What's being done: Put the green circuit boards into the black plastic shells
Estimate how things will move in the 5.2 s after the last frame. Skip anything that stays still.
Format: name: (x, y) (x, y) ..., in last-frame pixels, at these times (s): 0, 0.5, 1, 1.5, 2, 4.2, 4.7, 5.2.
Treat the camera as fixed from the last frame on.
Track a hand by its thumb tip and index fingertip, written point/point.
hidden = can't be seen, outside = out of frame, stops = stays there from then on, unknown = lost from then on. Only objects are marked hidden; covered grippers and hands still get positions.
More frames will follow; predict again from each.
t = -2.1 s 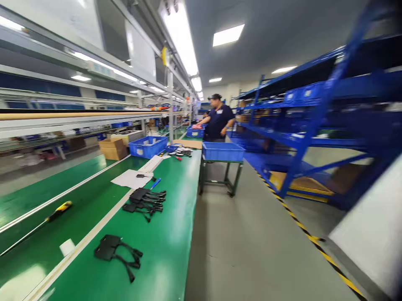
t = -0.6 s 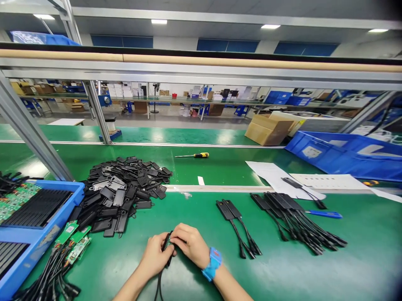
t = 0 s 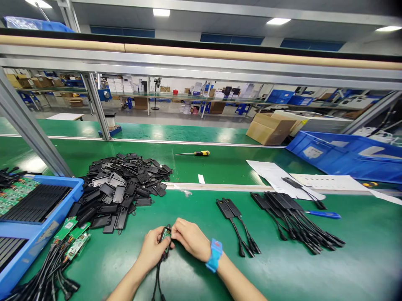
green circuit board with cables: (166, 236) (159, 223) (158, 222) hidden hidden hidden hidden hidden
black plastic shell with loop: (166, 237) (159, 222) (158, 221) (166, 230) (170, 233) (236, 197) hidden hidden
black plastic shell cover: hidden hidden (165, 197) (170, 230) (170, 233) (237, 196) hidden hidden
black cased unit with cables: (225, 209) (225, 209) (225, 209) (225, 209) (225, 209) (250, 198) hidden hidden
black cased unit with cables: (232, 208) (232, 208) (232, 208) (232, 208) (232, 208) (260, 198) hidden hidden
left hand: (172, 237)/(173, 236) (167, 231)/(163, 214) (167, 224)/(164, 219) (179, 246)/(177, 231) (177, 240)/(177, 227) unknown
right hand: (174, 229)/(175, 234) (180, 188)/(181, 191) (164, 193)/(164, 191) (173, 224)/(173, 218) (175, 219)/(173, 229) (237, 200)/(254, 195) (227, 210)/(232, 200) unknown

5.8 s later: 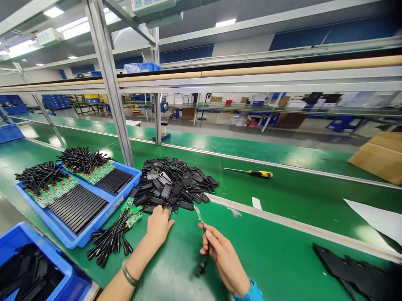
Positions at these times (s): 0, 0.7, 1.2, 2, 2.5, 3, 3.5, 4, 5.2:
green circuit board with cables: (199, 214) (209, 220) (207, 220) (203, 225) (202, 227) (202, 228) (202, 227) (202, 228) (208, 235)
black plastic shell with loop: (162, 207) (208, 222) (206, 221) (202, 225) (202, 227) (203, 227) (202, 227) (203, 228) (207, 234)
left hand: (171, 220)/(171, 220) (205, 224)/(203, 210) (203, 219)/(203, 207) (205, 219)/(204, 215) (205, 220)/(202, 217) (207, 221)/(202, 218) (206, 220)/(202, 216) (208, 221)/(205, 218) (215, 239)/(216, 241)
right hand: (206, 229)/(200, 224) (227, 236)/(218, 223) (221, 232)/(217, 231) (212, 238)/(216, 240) (210, 237)/(210, 247) (209, 239)/(212, 251) (208, 237)/(212, 249) (206, 240)/(213, 252) (219, 234)/(216, 237)

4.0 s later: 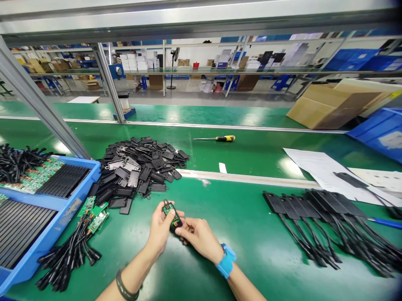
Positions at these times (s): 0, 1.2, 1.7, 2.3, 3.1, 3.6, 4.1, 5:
green circuit board with cables: (171, 217) (178, 220) (172, 209) (171, 207) hidden hidden hidden hidden
black plastic shell with loop: (172, 217) (177, 219) (172, 208) (171, 207) (177, 215) (181, 218) (180, 216) (236, 205)
black plastic shell cover: hidden hidden hidden (184, 183) (180, 214) (181, 217) (181, 215) (236, 205)
left hand: (175, 209)/(174, 204) (185, 222)/(186, 223) (180, 215)/(177, 205) (180, 215)/(176, 205) (190, 228)/(187, 215) (190, 228)/(188, 210) (190, 228)/(183, 205) unknown
right hand: (176, 228)/(184, 236) (188, 216)/(186, 220) (200, 175)/(195, 176) (192, 188)/(185, 173) (184, 209)/(185, 205) (188, 206)/(180, 209) (182, 211)/(179, 203) (196, 215)/(193, 203)

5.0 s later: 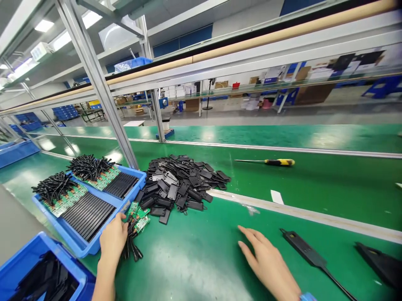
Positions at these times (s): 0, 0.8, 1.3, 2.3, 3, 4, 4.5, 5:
green circuit board with cables: hidden (221, 222) (220, 223) (216, 224) (210, 228) (210, 229) (220, 238) (217, 236)
black plastic shell with loop: hidden (175, 191) (217, 226) (216, 225) (210, 228) (210, 229) (219, 237) (217, 235)
right hand: (241, 239)/(237, 227) (236, 233)/(231, 228) (236, 235)/(233, 234) (230, 235)/(236, 241) (220, 238)/(225, 252) (219, 236)/(221, 251) (228, 236)/(221, 234) unknown

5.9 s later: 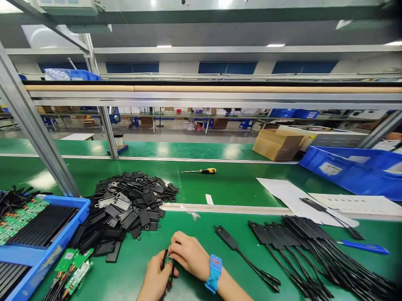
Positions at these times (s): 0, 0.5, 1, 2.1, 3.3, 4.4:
green circuit board with cables: (168, 263) (168, 263) (164, 254) (170, 252) hidden hidden
black plastic shell with loop: (166, 263) (167, 263) (164, 253) (171, 253) (176, 259) (226, 244)
black plastic shell cover: hidden hidden hidden (179, 248) (177, 259) (226, 244)
left hand: (175, 259)/(175, 261) (174, 264)/(175, 263) (169, 248)/(170, 244) (184, 273)/(182, 254) (188, 270)/(182, 247) outside
right hand: (171, 254)/(170, 255) (171, 255)/(172, 256) (194, 217)/(191, 221) (182, 241)/(179, 232) (179, 247)/(176, 251) (189, 267)/(185, 248)

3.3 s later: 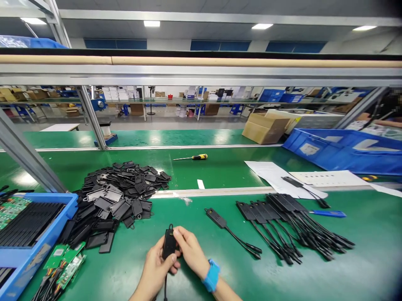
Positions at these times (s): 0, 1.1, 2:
black plastic shell with loop: (169, 245) (216, 222) (216, 222)
black plastic shell cover: (170, 244) (216, 222) (216, 222)
green circuit board with cables: hidden (63, 286) (180, 238)
left hand: (180, 254)/(174, 233) outside (143, 220)/(137, 220)
right hand: (171, 234)/(168, 237) (181, 251)/(178, 233) (178, 244)/(174, 238)

